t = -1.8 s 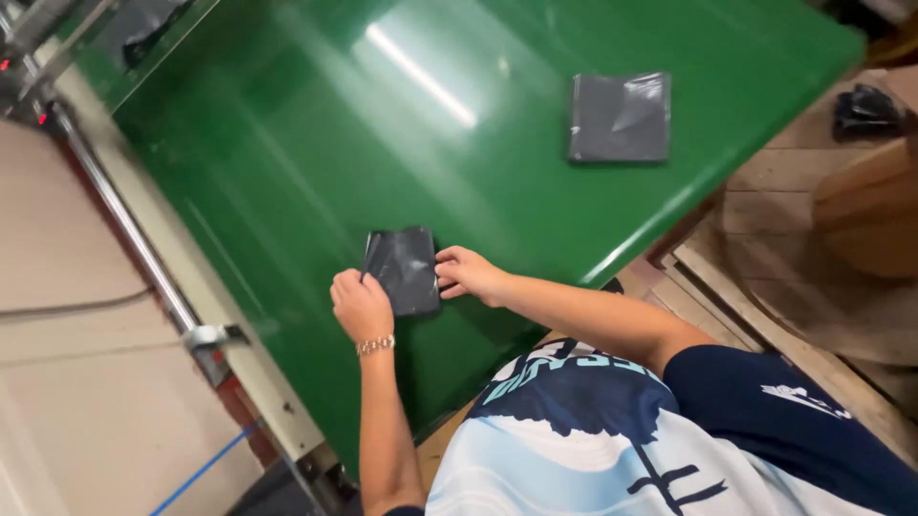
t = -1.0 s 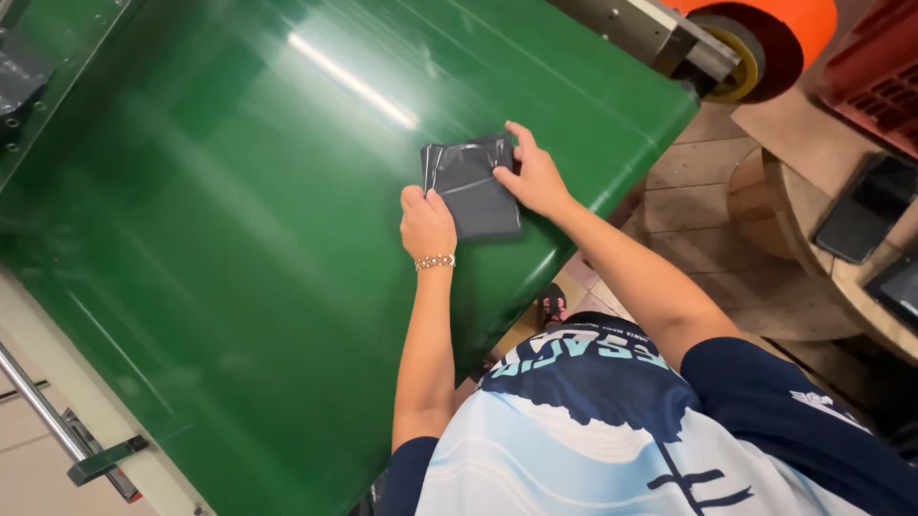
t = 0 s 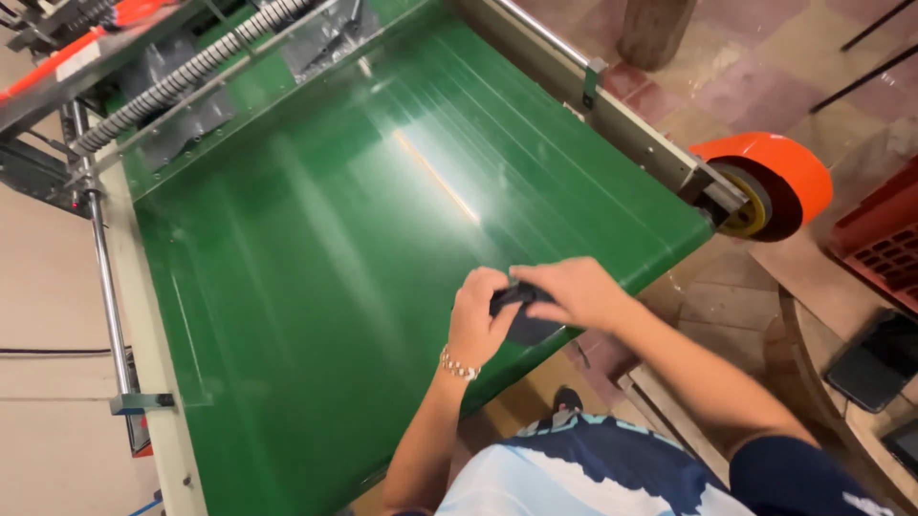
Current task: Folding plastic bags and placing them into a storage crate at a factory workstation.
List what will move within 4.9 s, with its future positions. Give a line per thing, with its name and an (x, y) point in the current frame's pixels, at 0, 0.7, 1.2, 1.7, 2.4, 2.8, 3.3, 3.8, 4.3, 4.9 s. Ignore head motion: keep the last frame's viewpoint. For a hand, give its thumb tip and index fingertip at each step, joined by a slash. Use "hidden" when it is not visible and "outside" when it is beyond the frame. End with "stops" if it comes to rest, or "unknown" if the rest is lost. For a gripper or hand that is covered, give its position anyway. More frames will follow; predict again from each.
dark gray plastic bag: (525, 308) (658, 458) outside outside outside outside outside stops
dark gray plastic bag: (528, 315) (659, 458) outside outside hidden hidden hidden hidden hidden hidden
left hand: (519, 297)/(507, 288) (628, 437)/(611, 400) (917, 457)/(907, 446) outside outside outside (761, 508)/(739, 497) outside/(576, 513) outside (448, 445)/(445, 429)
right hand: (529, 313)/(510, 267) (713, 452)/(711, 446) outside outside outside outside outside (623, 477)/(620, 477) (537, 441)/(539, 438) (480, 321)/(477, 319)

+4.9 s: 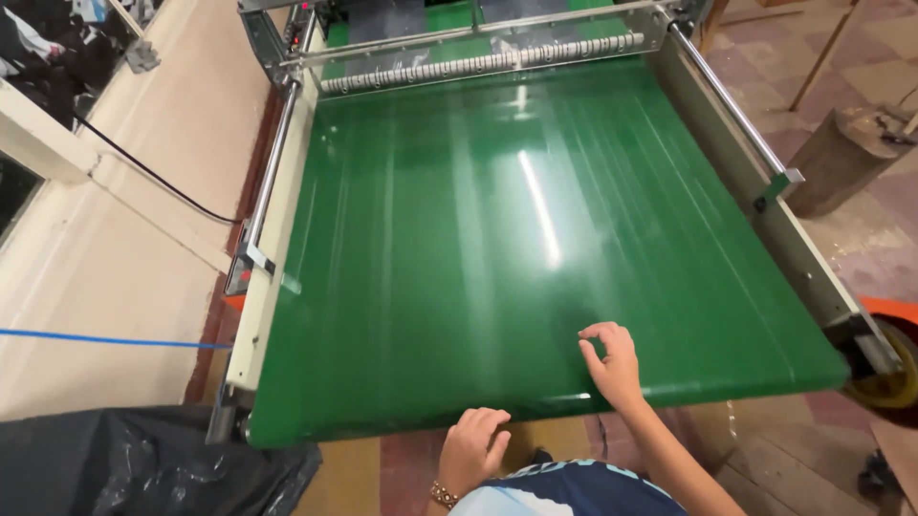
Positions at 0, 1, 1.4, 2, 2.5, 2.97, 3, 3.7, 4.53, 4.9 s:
dark gray plastic bag: (557, 93) (557, 93) (622, 190) (726, 273) (739, 294) (763, 290) (767, 287) (693, 212) (609, 190) (611, 177)
left hand: (505, 435)/(507, 419) (506, 382)/(513, 372) (631, 336)/(634, 298) (684, 377)/(673, 359) (670, 346)/(656, 345) (704, 420)/(706, 395) (709, 419)/(709, 393) (645, 288)/(648, 265) (528, 235)/(523, 229) (618, 249)/(613, 225)
right hand: (584, 341)/(582, 338) (613, 382)/(613, 377) (647, 397)/(652, 392) (731, 422)/(724, 424) (737, 401)/(742, 408) (761, 419)/(739, 413) (772, 422)/(737, 411) (690, 347)/(683, 353) (630, 212)/(658, 194) (630, 202)/(646, 193)

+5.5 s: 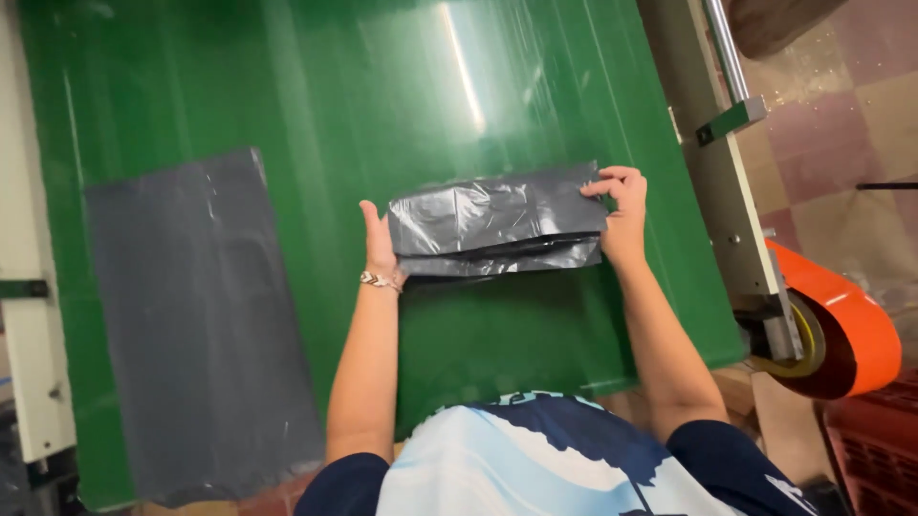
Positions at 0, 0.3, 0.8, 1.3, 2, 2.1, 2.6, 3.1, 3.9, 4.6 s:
dark gray plastic bag: (496, 224) (500, 228) (502, 223) (500, 228) (498, 245) (504, 231) (525, 243) (535, 247) (533, 257) (533, 257)
dark gray plastic bag: (204, 322) (204, 322) (204, 322) (204, 322) (204, 322) (204, 322) (204, 322) (204, 322) (177, 364) (189, 277)
left hand: (370, 204)/(416, 199) (417, 256)/(390, 219) (420, 261)/(430, 246) (461, 251)/(452, 227) (465, 298)/(449, 267) (463, 288)/(450, 288) (494, 235)/(496, 261) (492, 243)/(475, 242) (160, 506)/(166, 503) (43, 287)/(36, 274)
right hand: (582, 201)/(585, 194) (597, 199)/(584, 173) (591, 215)/(582, 204) (574, 227)/(562, 220) (553, 223)/(559, 190) (512, 275)/(500, 241) (543, 303)/(533, 296) (571, 278)/(577, 267) (301, 494)/(250, 508) (215, 225)/(223, 224)

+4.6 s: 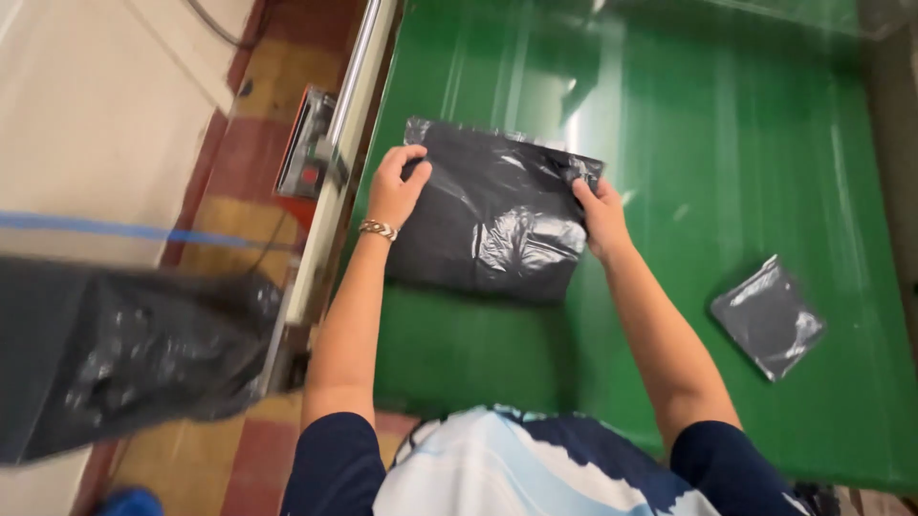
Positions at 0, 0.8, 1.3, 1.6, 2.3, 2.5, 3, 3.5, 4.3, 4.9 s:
dark gray plastic bag: (495, 212) (487, 198) (500, 228) (495, 236) (483, 258) (483, 273) (492, 275) (527, 337) (669, 351) (817, 321)
left hand: (427, 167)/(426, 155) (400, 247)/(387, 238) (416, 274)/(408, 260) (526, 266)/(518, 233) (382, 191)/(420, 208) (396, 222)/(396, 214) (421, 299)/(413, 292) (502, 299)/(501, 329) (638, 331)/(627, 323) (758, 290)/(742, 280)
right hand: (570, 180)/(570, 182) (556, 269)/(574, 242) (563, 296)/(572, 278) (559, 193)/(577, 169) (539, 304)/(529, 288) (542, 316)/(529, 311) (527, 337)/(525, 315) (520, 385)/(503, 373) (639, 359)/(657, 345) (806, 332)/(843, 324)

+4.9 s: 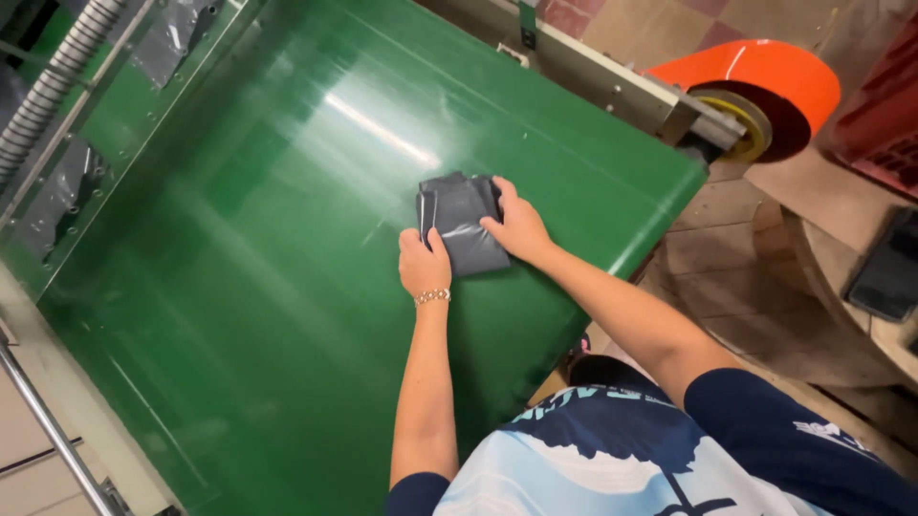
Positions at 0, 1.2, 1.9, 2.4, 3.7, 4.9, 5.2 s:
dark gray plastic bag: (468, 229) (604, 482) outside outside hidden hidden hidden
dark gray plastic bag: (462, 222) outside outside outside outside hidden hidden
dark gray plastic bag: (175, 36) (175, 36) (175, 36) (175, 36) (175, 36) (447, 254) (445, 240)
left hand: (432, 229)/(419, 235) (587, 492)/(585, 476) outside outside outside/(580, 502) (458, 365)/(450, 358) (336, 258)/(333, 270)
right hand: (480, 222)/(494, 179) (627, 512)/(615, 454) outside outside (619, 400)/(618, 384) (596, 190)/(566, 210) (418, 127)/(425, 152)

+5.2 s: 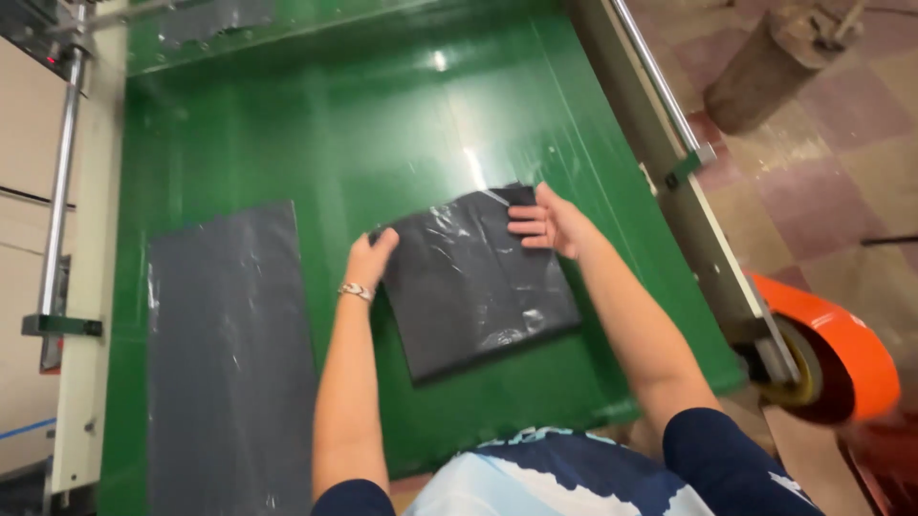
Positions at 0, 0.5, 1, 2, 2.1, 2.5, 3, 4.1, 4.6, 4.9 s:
dark gray plastic bag: (478, 280) (485, 282) (479, 286) (481, 311) (482, 317) (515, 329) (530, 312) (497, 323) stops
dark gray plastic bag: (229, 365) (229, 365) (229, 365) (229, 365) (229, 365) (229, 365) (229, 365) (154, 359) (230, 297) (221, 290)
left hand: (394, 233)/(380, 239) (405, 239)/(391, 226) (403, 257)/(451, 261) (474, 353)/(441, 307) (461, 372)/(433, 324) (492, 373)/(486, 380) (484, 299)/(472, 304) (138, 469)/(133, 460) (160, 261)/(151, 250) (154, 259)/(128, 243)
right hand: (542, 186)/(530, 207) (504, 210)/(518, 178) (510, 236)/(515, 229) (489, 299)/(497, 258) (515, 284)/(525, 245) (499, 394)/(486, 377) (563, 339)/(563, 325) (279, 426)/(276, 417) (263, 226)/(272, 221) (266, 224)/(276, 203)

